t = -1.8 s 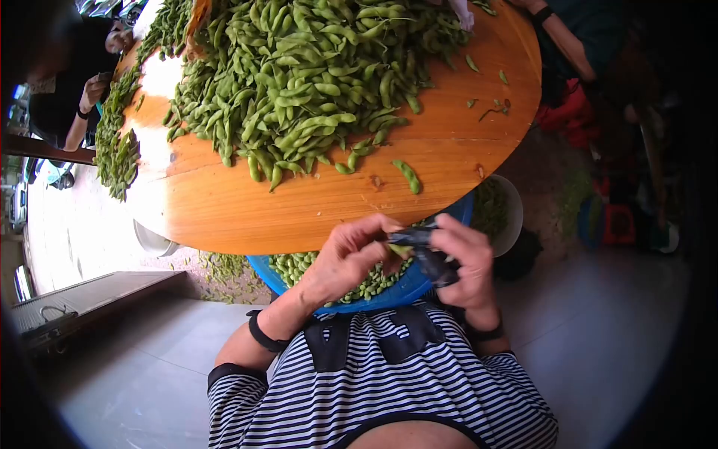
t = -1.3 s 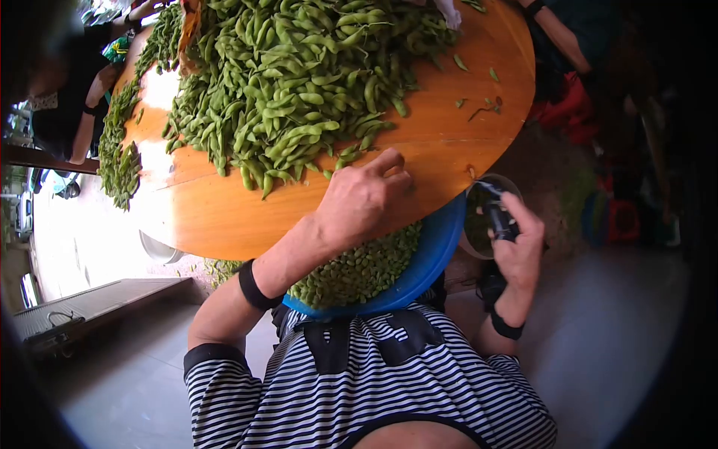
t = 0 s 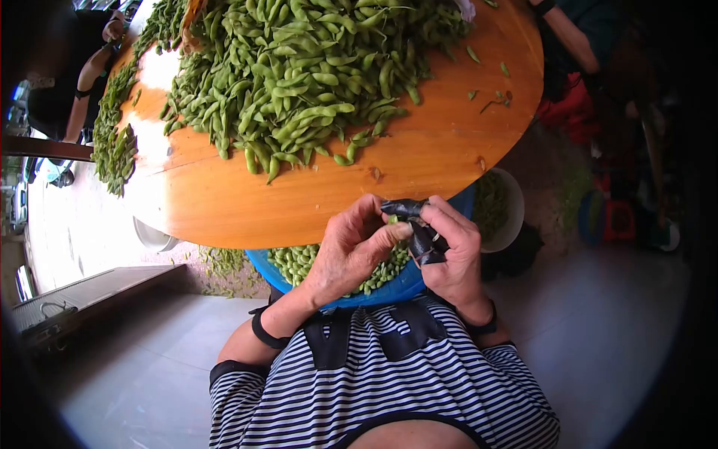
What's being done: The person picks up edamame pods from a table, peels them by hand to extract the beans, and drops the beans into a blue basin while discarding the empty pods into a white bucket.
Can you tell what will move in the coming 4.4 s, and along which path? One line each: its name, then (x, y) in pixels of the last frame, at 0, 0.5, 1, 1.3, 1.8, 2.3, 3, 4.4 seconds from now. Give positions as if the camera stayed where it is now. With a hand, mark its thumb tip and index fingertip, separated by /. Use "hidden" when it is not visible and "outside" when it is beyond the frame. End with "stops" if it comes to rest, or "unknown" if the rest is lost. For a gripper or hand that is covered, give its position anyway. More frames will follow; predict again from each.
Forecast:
long green edamame pod: (393, 220) (390, 214) (399, 220) (410, 230) (442, 225) hidden hidden hidden
left hand: (402, 223)/(395, 229) (380, 210)/(399, 206) (381, 217)/(394, 205) (392, 230)/(409, 215) (395, 243)/(411, 230) (398, 266)/(417, 254) (403, 284)/(411, 279) (340, 205)/(351, 186)
right hand: (423, 236)/(418, 212) (417, 235)/(416, 211) (422, 238)/(418, 214) (444, 250)/(439, 217) (478, 248)/(472, 217) (651, 292)/(630, 315) unknown

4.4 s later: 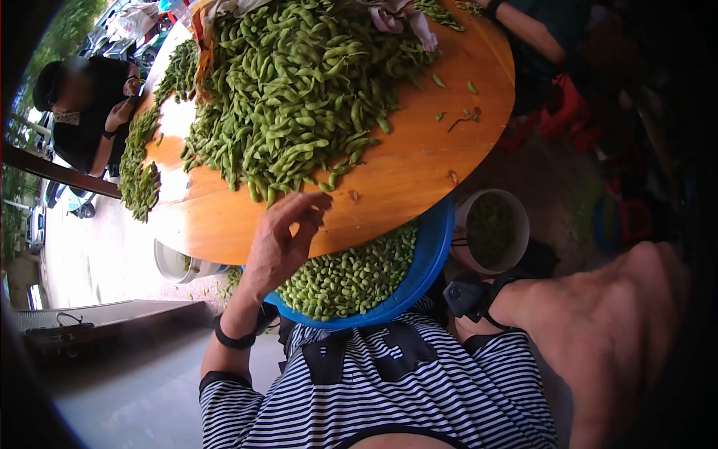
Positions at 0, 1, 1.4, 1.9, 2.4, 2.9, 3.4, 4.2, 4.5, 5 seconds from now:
green edamame pod: hidden hidden (346, 202) (345, 203) (350, 220) (348, 213) (350, 218) hidden hidden hidden
green edamame pod: hidden hidden hidden hidden hidden hidden hidden hidden (338, 192) (351, 207)
left hand: (318, 217)/(327, 203) (312, 193)/(314, 176) (333, 213)/(341, 213) (331, 209)/(332, 210) (347, 230)/(344, 226) (336, 207)/(348, 224) (353, 230)/(363, 222) (287, 161)/(296, 144) (332, 202)/(333, 195) (344, 211)/(345, 212)
right hand: (662, 320)/(646, 342) (582, 214)/(564, 219) (378, 220)/(353, 201) (373, 218)/(352, 199) (369, 242)/(357, 215) (379, 236)/(364, 217) (375, 239)/(364, 209) (455, 213)/(444, 182) (386, 224)/(368, 195) (381, 231)/(365, 208)

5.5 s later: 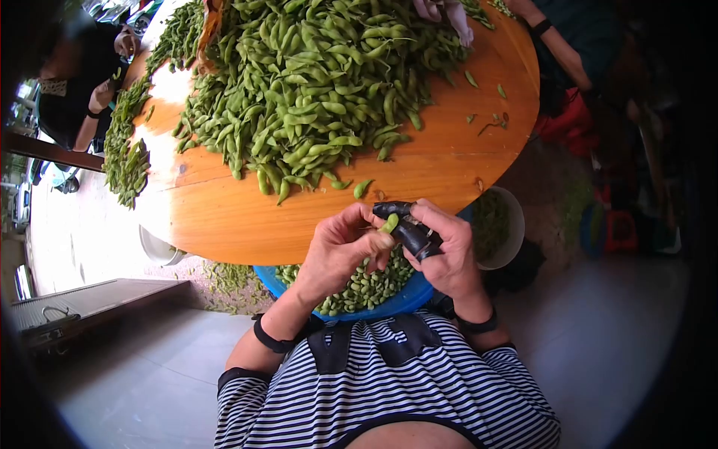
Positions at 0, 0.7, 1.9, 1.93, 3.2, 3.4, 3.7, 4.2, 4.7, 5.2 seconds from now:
short green edamame pod: (361, 189) (361, 189) (361, 189) (361, 189) (395, 229) (394, 231) (402, 231) (399, 232) (395, 235) (397, 241)
left hand: (385, 226)/(387, 234) (381, 219)/(393, 216) (375, 235)/(391, 237) (378, 238)/(393, 238) (384, 226)/(384, 237) (381, 222)/(384, 243) (391, 228)/(393, 241) (389, 241)/(388, 227) (386, 233)/(393, 252) (396, 252)/(398, 250)
right hand: (415, 241)/(398, 219) (404, 245)/(399, 218) (417, 254)/(416, 231) (421, 255)/(419, 233) (417, 243)/(403, 231) (418, 255)/(409, 243) (420, 255)/(412, 234) (421, 251)/(418, 227) (421, 254)/(412, 233) (421, 259)/(415, 234)

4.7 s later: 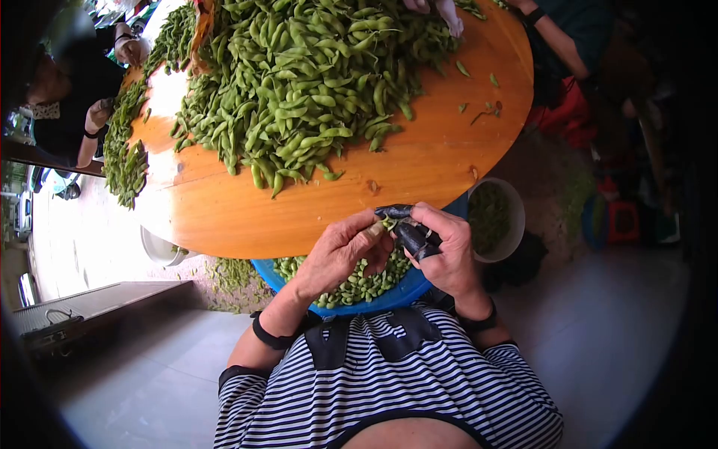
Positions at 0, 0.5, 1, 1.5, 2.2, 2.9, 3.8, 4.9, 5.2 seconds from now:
short green edamame pod: (388, 224) (391, 231) (387, 230) (518, 205) hidden hidden hidden hidden hidden
small green edamame pod: (332, 176) (332, 176) (332, 176) (332, 176) (387, 215) (399, 234) hidden hidden hidden
plump green edamame pod: hidden hidden hidden hidden hidden hidden hidden (392, 201) (400, 229)
left hand: (378, 222)/(387, 241) (390, 242)/(392, 240) (387, 233)/(389, 239) (382, 282)/(397, 268) (385, 223)/(381, 212) (396, 235)/(383, 214) (395, 208)/(402, 187) (377, 217)/(379, 208) (385, 233)/(389, 226)
right hand: (415, 243)/(405, 222) (415, 248)/(408, 222) (408, 255)/(405, 224) (532, 227)/(532, 203) (422, 246)/(405, 225) (419, 256)/(413, 232) (479, 221)/(479, 200) (415, 227)/(405, 205) (430, 240)/(412, 225)

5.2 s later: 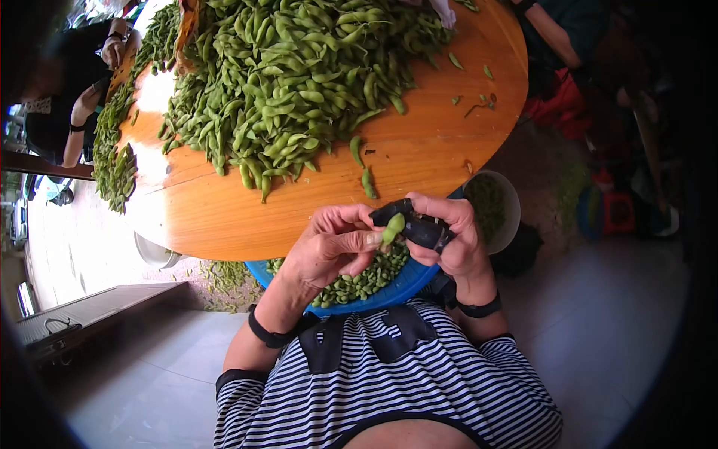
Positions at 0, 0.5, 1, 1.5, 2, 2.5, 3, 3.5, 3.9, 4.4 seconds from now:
plump green edamame pod: (393, 228) (387, 214) (369, 217) (373, 215) (373, 220) (382, 233) hidden hidden hidden hidden
green edamame pod: (368, 183) (368, 183) (368, 183) (368, 183) (368, 183) (368, 183) (368, 183) (396, 206) (391, 218) (395, 221)
left hand: (377, 232)/(382, 225) (378, 217)/(378, 231) (378, 218)/(387, 218) (365, 212)/(386, 207) (370, 219)/(385, 199) (380, 230)/(396, 208) (357, 232)/(380, 213) (389, 214)/(386, 210) (388, 223)/(385, 223) (397, 231)/(387, 225)
right hand: (425, 238)/(406, 223) (415, 243)/(404, 216) (392, 246)/(389, 216) (399, 235)/(395, 212) (399, 246)/(399, 218) (415, 253)/(407, 226) (534, 231)/(530, 210) (427, 235)/(418, 208) (420, 242)/(408, 212) (414, 243)/(406, 219)

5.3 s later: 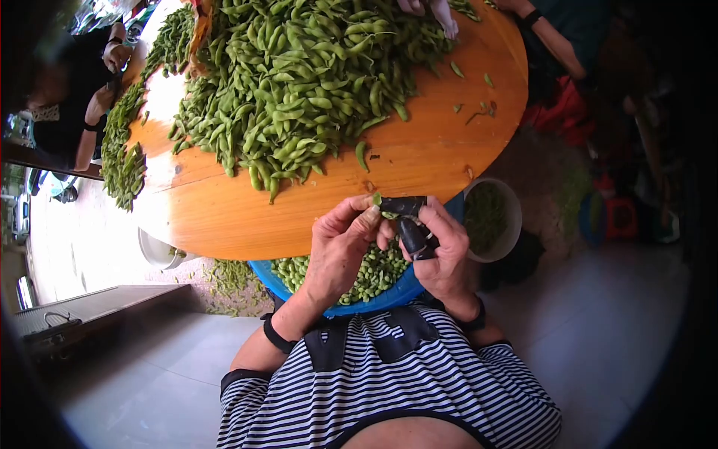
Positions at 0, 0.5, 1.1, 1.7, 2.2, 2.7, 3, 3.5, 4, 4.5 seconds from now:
green edamame pod: (381, 207) (376, 209) (403, 214) hidden hidden hidden hidden hidden hidden hidden
curved green edamame pod: (361, 156) (361, 156) (361, 156) (381, 182) (399, 206) (395, 221) (400, 220) (404, 237) hidden hidden
slender green edamame pod: (372, 123) (372, 123) (372, 123) (372, 123) (372, 123) (372, 123) (372, 123) (372, 123) (382, 118) (417, 174)
left hand: (371, 210)/(384, 205) (372, 214)/(382, 208) (384, 224)/(401, 225) (362, 162)/(354, 145) (398, 211)/(400, 212) (385, 223)/(387, 225) (392, 232)/(388, 226) (396, 246)/(397, 237) (375, 148)/(376, 131) (400, 184)/(398, 177)
right hand: (411, 236)/(410, 209) (401, 244)/(400, 215) (423, 240)/(425, 213) (515, 211)/(520, 186) (422, 230)/(413, 207) (419, 241)/(406, 223) (418, 244)/(416, 217) (428, 251)/(427, 231) (531, 244)/(528, 214) (449, 220)/(436, 204)

